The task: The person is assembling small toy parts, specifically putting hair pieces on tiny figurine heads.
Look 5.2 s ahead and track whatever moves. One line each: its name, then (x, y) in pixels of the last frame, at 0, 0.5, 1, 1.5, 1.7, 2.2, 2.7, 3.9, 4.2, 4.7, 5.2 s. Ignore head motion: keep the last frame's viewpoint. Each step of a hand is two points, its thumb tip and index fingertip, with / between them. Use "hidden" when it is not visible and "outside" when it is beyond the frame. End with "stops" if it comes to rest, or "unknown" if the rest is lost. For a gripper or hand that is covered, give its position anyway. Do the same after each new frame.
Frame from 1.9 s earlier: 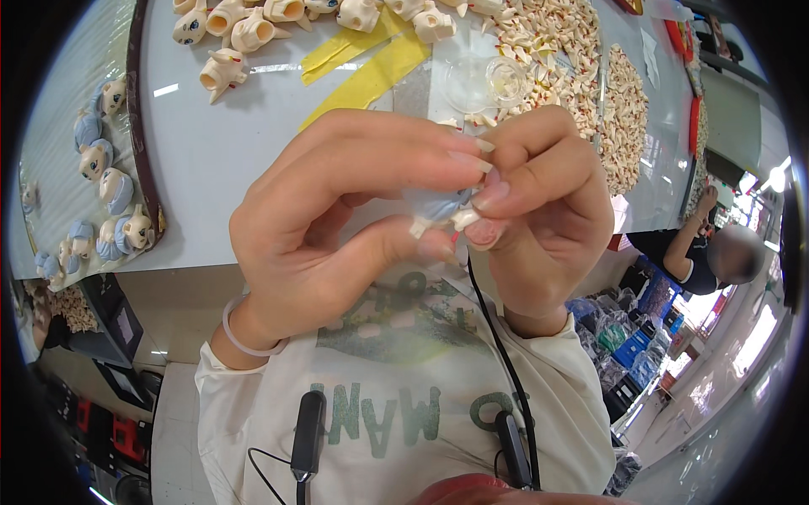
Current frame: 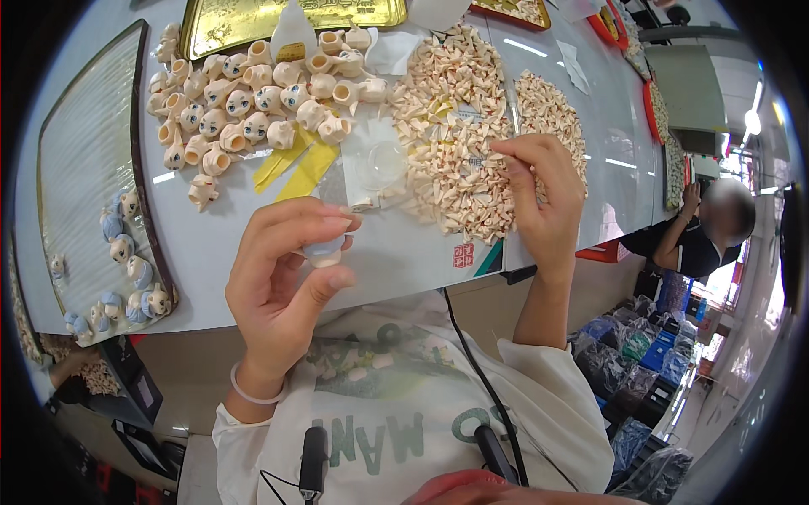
doll head with blue hair: (324, 249) (333, 263) (342, 256) (323, 252) (322, 263) (346, 287) (324, 259) hidden hidden hidden hidden
bunch of blue-haired doll heads: (121, 271) (121, 271) (121, 271) (121, 271) (121, 271) (121, 271) (121, 271) (121, 271) (121, 271) (91, 328) (66, 339)
small cream doll ear: hidden hidden (424, 160) (418, 183) (387, 268) (375, 281) (347, 266) hidden hidden hidden hidden
left hand: (353, 273)/(335, 224) (358, 288)/(342, 233) (359, 291)/(338, 231) (342, 311)/(326, 224) (329, 313)/(324, 226) (358, 325)/(335, 264) (350, 292)/(336, 236) (95, 217)/(91, 163) (142, 275)/(131, 231) (168, 267)/(144, 218) (107, 273)/(96, 259)
right hand: (513, 164)/(510, 155) (515, 169)/(509, 152) (444, 157)/(435, 139) (428, 171)/(418, 153) (382, 268)/(411, 246) (356, 286)/(388, 278) (363, 277)/(348, 255) (412, 268)/(405, 261) (413, 266)/(402, 258) (411, 258)/(399, 251) (414, 250)/(399, 245)

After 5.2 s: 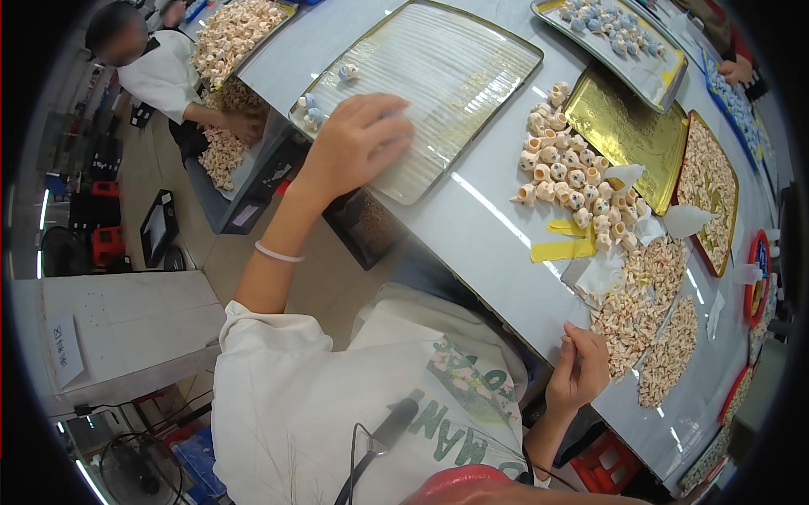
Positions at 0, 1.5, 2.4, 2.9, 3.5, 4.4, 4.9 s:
bunch of blue-haired doll heads: (348, 120) (402, 122) (415, 124) (402, 121) (404, 118) (449, 131) (445, 131)
left hand: (402, 142)/(407, 127) (441, 110)/(432, 81) (439, 114)/(431, 91) (386, 107)/(369, 84) (387, 110)/(359, 91) (455, 118)/(456, 107) (468, 127)/(464, 84)

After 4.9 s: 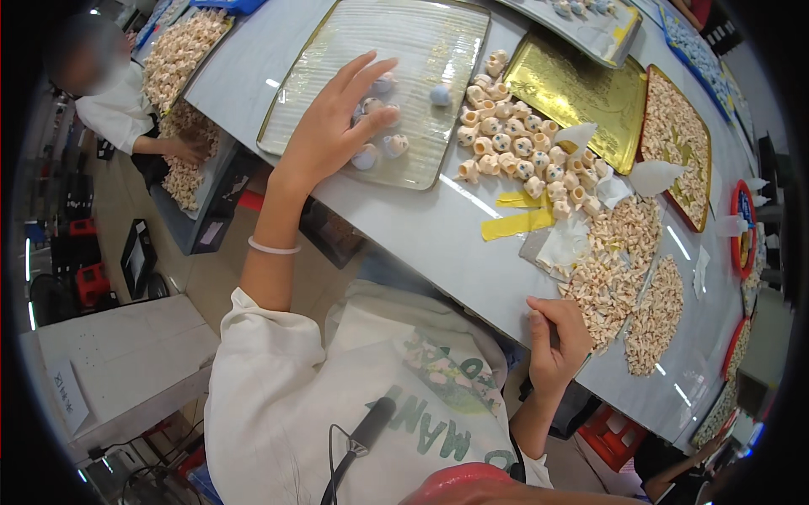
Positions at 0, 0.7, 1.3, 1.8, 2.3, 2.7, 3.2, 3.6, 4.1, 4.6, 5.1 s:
doll head with blue hair: hidden hidden hidden hidden hidden hidden hidden (484, 227) (525, 247) (520, 252) (520, 259)
bunch of blue-haired doll heads: (377, 120) (415, 131) (389, 158) (364, 145) (368, 155) (360, 150) (354, 135) stops
small cream doll ear: hidden hidden hidden hidden hidden hidden hidden hidden (636, 335) (615, 313) (614, 292)
left hand: (397, 112)/(392, 69) (440, 129)/(447, 103) (409, 174)/(409, 155) (379, 163)/(383, 149) (381, 180)/(381, 158) (374, 158)/(375, 145) (369, 143)/(386, 126) (471, 255)/(476, 209) (522, 262)/(527, 234) (514, 282)/(522, 250) (517, 297)/(522, 254)
right hand: (536, 315)/(537, 304) (536, 314)/(536, 306) (535, 314)/(535, 304) (534, 312)/(535, 303) (537, 316)/(539, 307) (657, 338)/(668, 326) (661, 325)/(665, 317) (670, 335)/(674, 328) (636, 336)/(652, 334) (606, 319)/(622, 310) (609, 297)/(624, 289)

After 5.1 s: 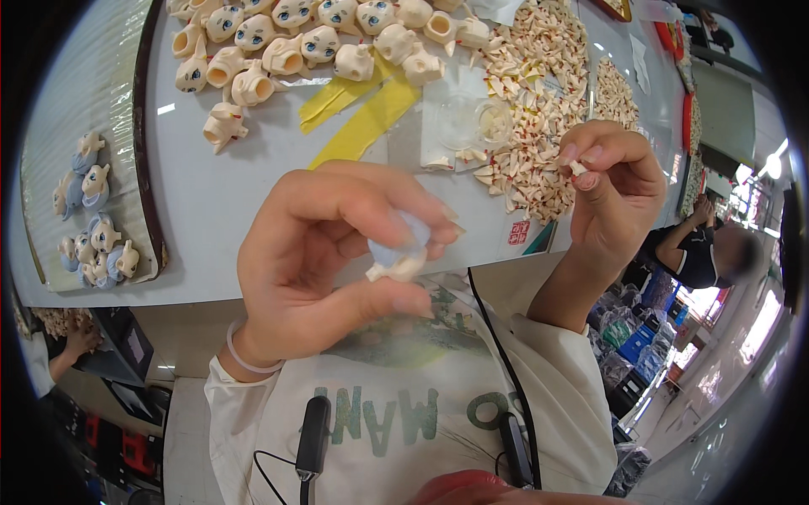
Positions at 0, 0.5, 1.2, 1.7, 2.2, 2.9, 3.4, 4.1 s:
doll head with blue hair: (398, 247) (413, 248) (413, 253) (441, 272) (457, 280) (470, 290) (470, 312) (397, 218)
small cream doll ear: (576, 168) (510, 133) (522, 245) (522, 290) (533, 312) (502, 317) (488, 307) (409, 230)
left hand: (432, 336)/(395, 226) (439, 295)/(429, 227) (417, 343)/(402, 201) (453, 345)/(441, 230) (477, 341)/(459, 224) (478, 340)/(473, 261) (459, 296)/(484, 283) (418, 247)/(389, 183)
right hand: (571, 176)/(591, 159) (528, 135)/(534, 111) (512, 239)/(553, 222) (508, 313)/(544, 277) (524, 328)/(554, 291) (497, 329)/(530, 302) (472, 297)/(511, 302) (575, 166)/(578, 152)

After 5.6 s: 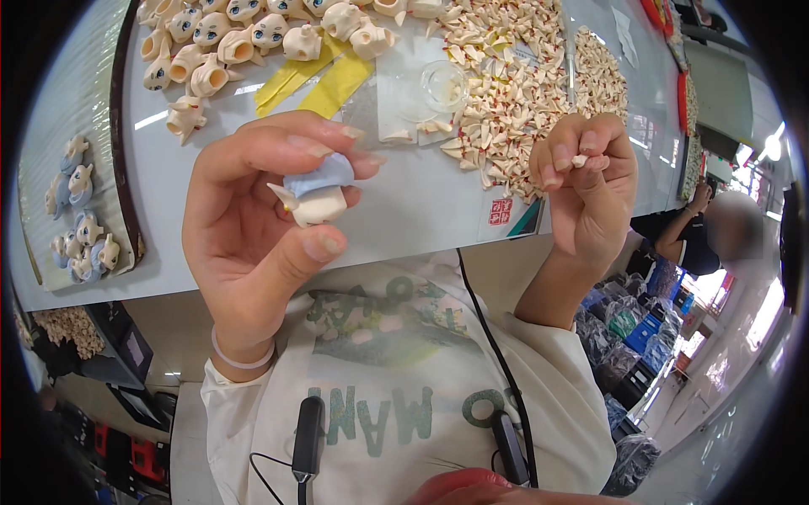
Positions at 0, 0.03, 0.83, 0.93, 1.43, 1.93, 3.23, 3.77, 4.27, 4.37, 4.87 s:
doll head with blue hair: (316, 189) (318, 191) (333, 218) (325, 219) (356, 233) (406, 284) (444, 252) (407, 228) hidden hidden hidden
small cream doll ear: (579, 160) (577, 160) (471, 90) (465, 93) (418, 252) (438, 277) (473, 257) (431, 238) hidden hidden hidden
left hand: (341, 275)/(298, 140) (343, 275)/(300, 141) (378, 298)/(340, 176) (364, 297)/(327, 172) (373, 340)/(351, 184) (425, 338)/(394, 247) (459, 311)/(448, 204) (430, 272)/(423, 191) unknown
right hand: (598, 164)/(590, 148) (598, 162)/(587, 147) (494, 90)/(492, 67) (490, 94)/(487, 71) (420, 261)/(448, 229) (438, 267)/(469, 267) (469, 258)/(505, 230) (460, 234)/(470, 227) (440, 228)/(435, 227) (442, 226)/(433, 222) (446, 220)/(438, 215)

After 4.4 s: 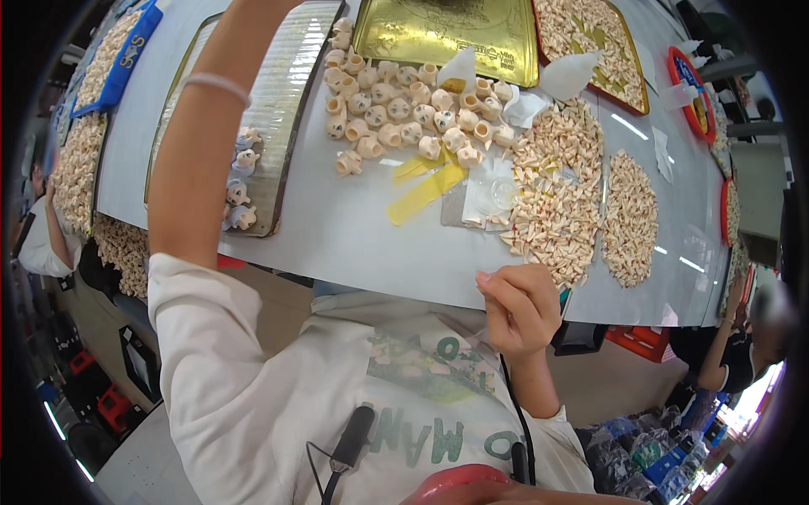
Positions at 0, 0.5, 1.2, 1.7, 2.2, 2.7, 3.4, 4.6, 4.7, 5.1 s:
doll head with blue hair: hidden (213, 154) (224, 161) (229, 182) (447, 250) (454, 243) (450, 238) (437, 220) (437, 225) (450, 244)
small cream doll ear: hidden hidden hidden hidden (609, 243) (612, 238) (536, 201) (480, 262) (475, 259) (473, 261)
left hand: outside (208, 57)/(224, 41) (237, 172)/(238, 146) (234, 193)/(231, 170) (438, 289)/(440, 239) (458, 277)/(456, 231) (460, 277)/(468, 232) (424, 230)/(444, 188) (426, 239)/(445, 194) (441, 287)/(446, 225)
right hand: (494, 292)/(488, 282) (497, 288)/(492, 278) (547, 286)/(548, 272) (609, 228)/(613, 217) (615, 241)/(621, 231) (618, 241)/(620, 227) (543, 209)/(549, 194) (476, 270)/(498, 253) (469, 268)/(494, 253) (459, 267)/(484, 256)

